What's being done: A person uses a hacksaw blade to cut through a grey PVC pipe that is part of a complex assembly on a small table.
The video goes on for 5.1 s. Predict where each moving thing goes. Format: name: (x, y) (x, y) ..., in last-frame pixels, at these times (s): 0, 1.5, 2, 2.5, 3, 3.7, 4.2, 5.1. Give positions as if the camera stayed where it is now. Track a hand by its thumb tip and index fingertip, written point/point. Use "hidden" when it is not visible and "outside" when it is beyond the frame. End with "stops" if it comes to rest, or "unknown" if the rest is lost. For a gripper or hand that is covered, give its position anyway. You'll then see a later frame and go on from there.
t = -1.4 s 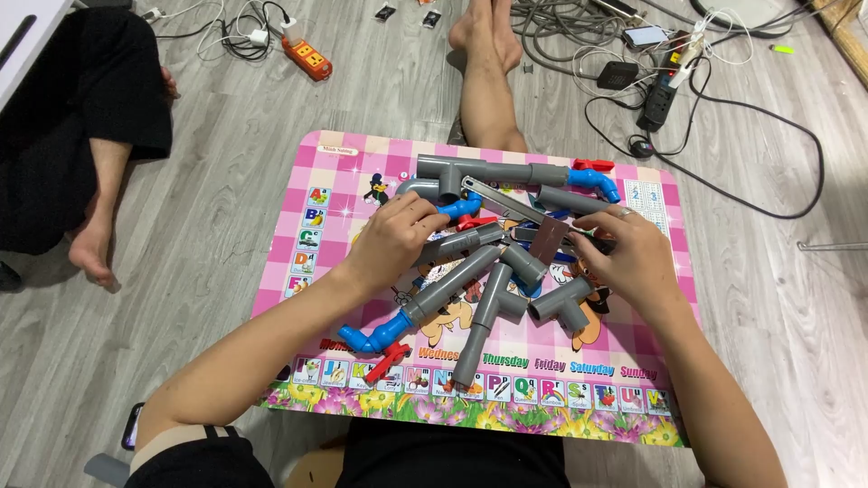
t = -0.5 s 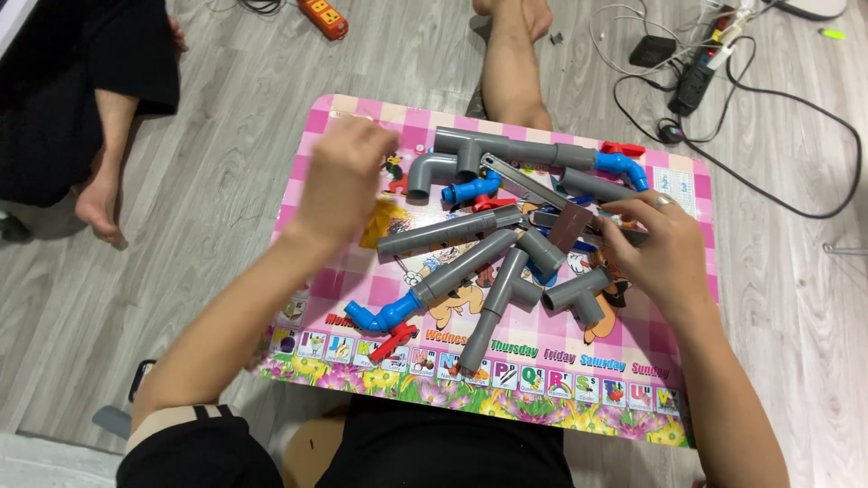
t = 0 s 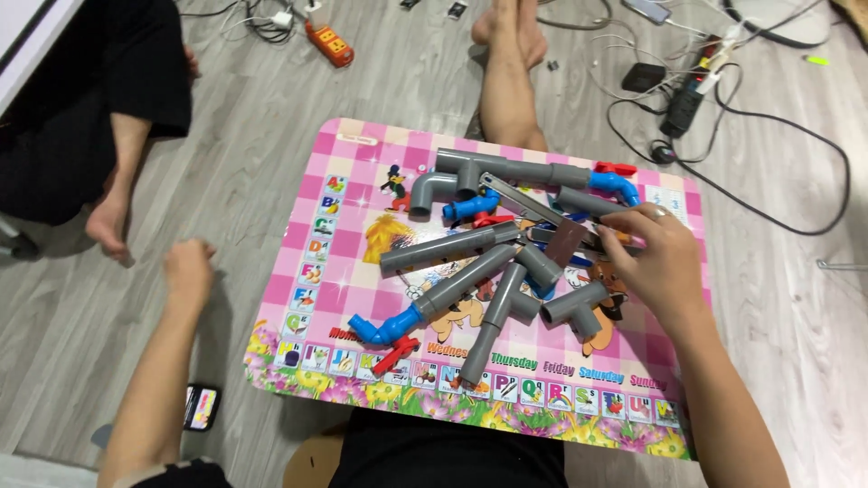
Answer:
grey PVC pipe with slanted end: (449, 248) (449, 248) (449, 248) (449, 248) (449, 248) (449, 248) (449, 248) (475, 240)
left hand: (208, 251)/(202, 255) (176, 274)/(167, 279) (191, 255)/(178, 265) (195, 248)/(189, 249) (213, 242)/(207, 229) (247, 167)/(234, 182) (295, 135)/(297, 126) (475, 245)/(474, 239)
right hand: (609, 232)/(608, 223) (620, 237)/(620, 227) (619, 243)/(622, 235) (615, 253)/(618, 240) (621, 258)/(624, 245) (625, 250)/(624, 244) (638, 249)/(634, 233) (590, 256)/(590, 233)

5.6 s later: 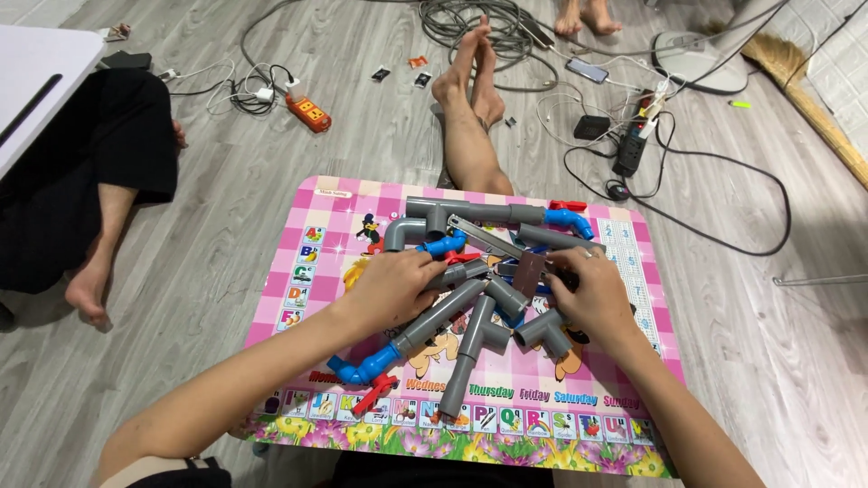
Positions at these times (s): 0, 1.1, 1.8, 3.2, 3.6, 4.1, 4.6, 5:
mini hacksaw with black handle: (517, 252) (483, 266) (483, 267) (481, 266) (478, 267) (471, 262) (470, 265) (477, 259)
grey PVC pipe with slanted end: (441, 278) (434, 238) (445, 251) (446, 246) (460, 266) (467, 276) (464, 275) (440, 244)
left hand: (434, 294)/(442, 268) (429, 259)/(420, 239) (438, 272)/(437, 244) (439, 270)/(437, 241) (452, 282)/(451, 255) (463, 291)/(460, 272) (461, 292)/(459, 266) (438, 263)/(435, 238)
right hand: (551, 279)/(549, 263) (522, 291)/(502, 276) (521, 297)/(500, 275) (516, 296)/(499, 275) (510, 300)/(493, 277) (506, 296)/(489, 274) (504, 297)/(487, 276) (511, 292)/(494, 272)

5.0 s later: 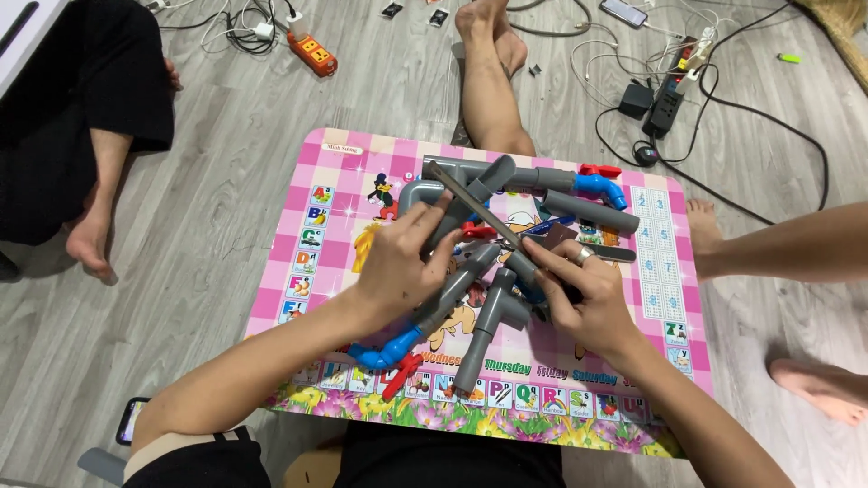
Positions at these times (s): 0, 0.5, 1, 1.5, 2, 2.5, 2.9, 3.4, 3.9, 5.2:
grey PVC pipe with slanted end: (458, 210) (455, 205) (459, 211) (456, 213) (453, 208) (466, 223) (479, 245) (479, 243) (476, 239) (460, 218)
left hand: (460, 233)/(458, 205) (456, 231)/(452, 198) (464, 236)/(460, 201) (457, 236)/(455, 204) (452, 231)/(448, 201) (464, 240)/(469, 212) (476, 264)/(480, 235) (477, 264)/(478, 235) (474, 258)/(474, 233) (462, 241)/(458, 211)
right hand: (538, 269)/(522, 246) (533, 269)/(518, 246) (528, 272)/(512, 249) (532, 267)/(516, 244) (534, 269)/(515, 245) (530, 272)/(513, 247) (524, 270)/(508, 246) (520, 271)/(507, 247) (523, 269)/(510, 245) (535, 268)/(519, 247)

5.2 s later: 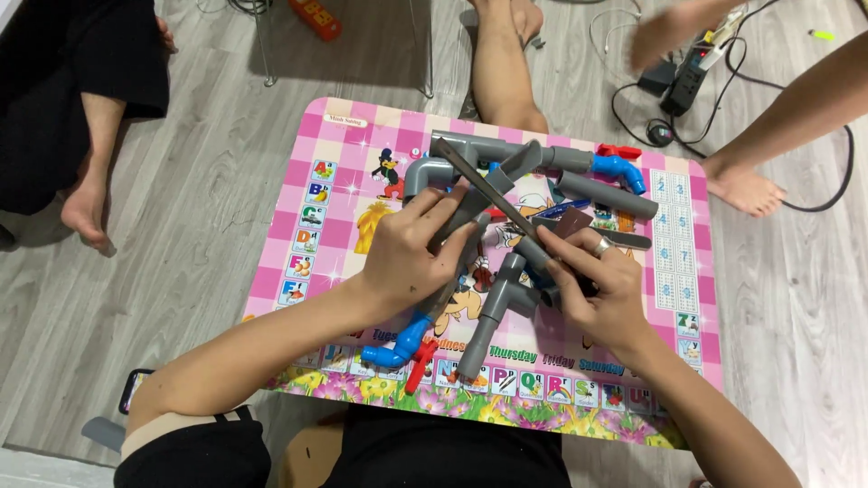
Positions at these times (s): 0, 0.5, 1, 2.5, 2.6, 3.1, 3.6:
mini hacksaw with black handle: (515, 217) (512, 219) (509, 216) (510, 221) (509, 219) (513, 216) (570, 188)
grey PVC pipe with slanted end: (476, 201) (476, 202) (489, 218) (482, 215) (470, 199) stops
left hand: (477, 225)/(474, 194) (472, 225)/(472, 190) (484, 237)/(489, 208) (478, 242)/(486, 218) (467, 226)/(469, 209) (472, 220)/(471, 184) (468, 217)/(465, 178)
right hand: (553, 256)/(538, 234) (541, 260)/(529, 238) (542, 257)/(529, 233) (540, 262)/(527, 238) (541, 261)/(531, 237) (541, 260)/(531, 235) (589, 237)/(591, 199)

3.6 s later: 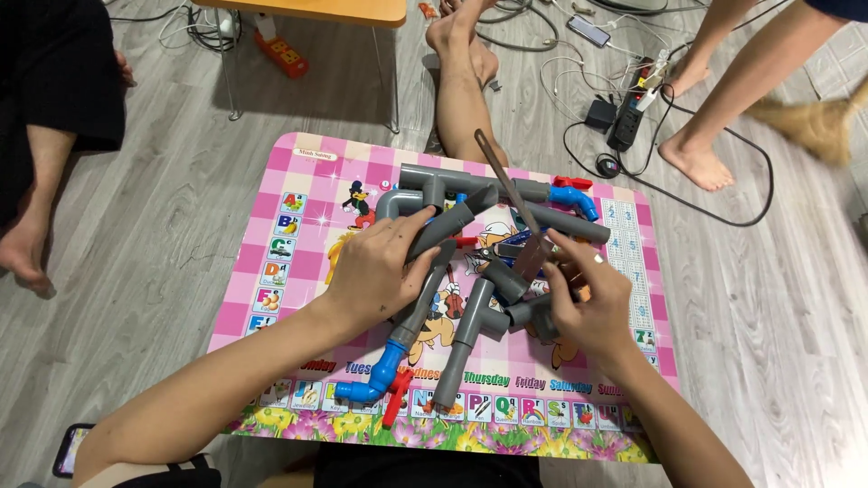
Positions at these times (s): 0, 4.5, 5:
mini hacksaw with black handle: (529, 220) (527, 257) (527, 257)
grey PVC pipe with slanted end: (437, 230) (409, 264) (430, 258)
left hand: (436, 247)/(433, 211) (383, 178)/(388, 174) (433, 259)/(410, 265)

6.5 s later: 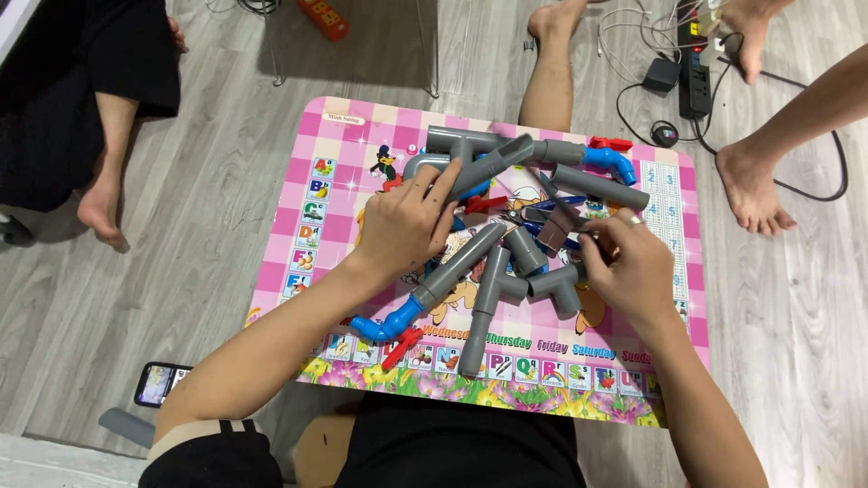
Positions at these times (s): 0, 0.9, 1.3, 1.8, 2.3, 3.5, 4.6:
mini hacksaw with black handle: (572, 217) (527, 211) (524, 211) (531, 208) (536, 215) (531, 215) (529, 201)
grey PVC pipe with slanted end: (468, 176) (463, 173) (471, 176) (485, 186) (488, 193) (474, 178) (452, 157)
left hand: (452, 200)/(457, 157) (458, 204)/(456, 163) (462, 210)/(461, 168) (475, 217)/(479, 172) (476, 218)/(474, 179) (465, 203)/(459, 165) (446, 186)/(441, 129)
right hand: (586, 238)/(587, 228) (560, 242)/(546, 223) (558, 243)/(547, 226) (555, 242)/(550, 225) (555, 245)/(550, 228) (555, 256)/(549, 236) (559, 251)/(560, 225)

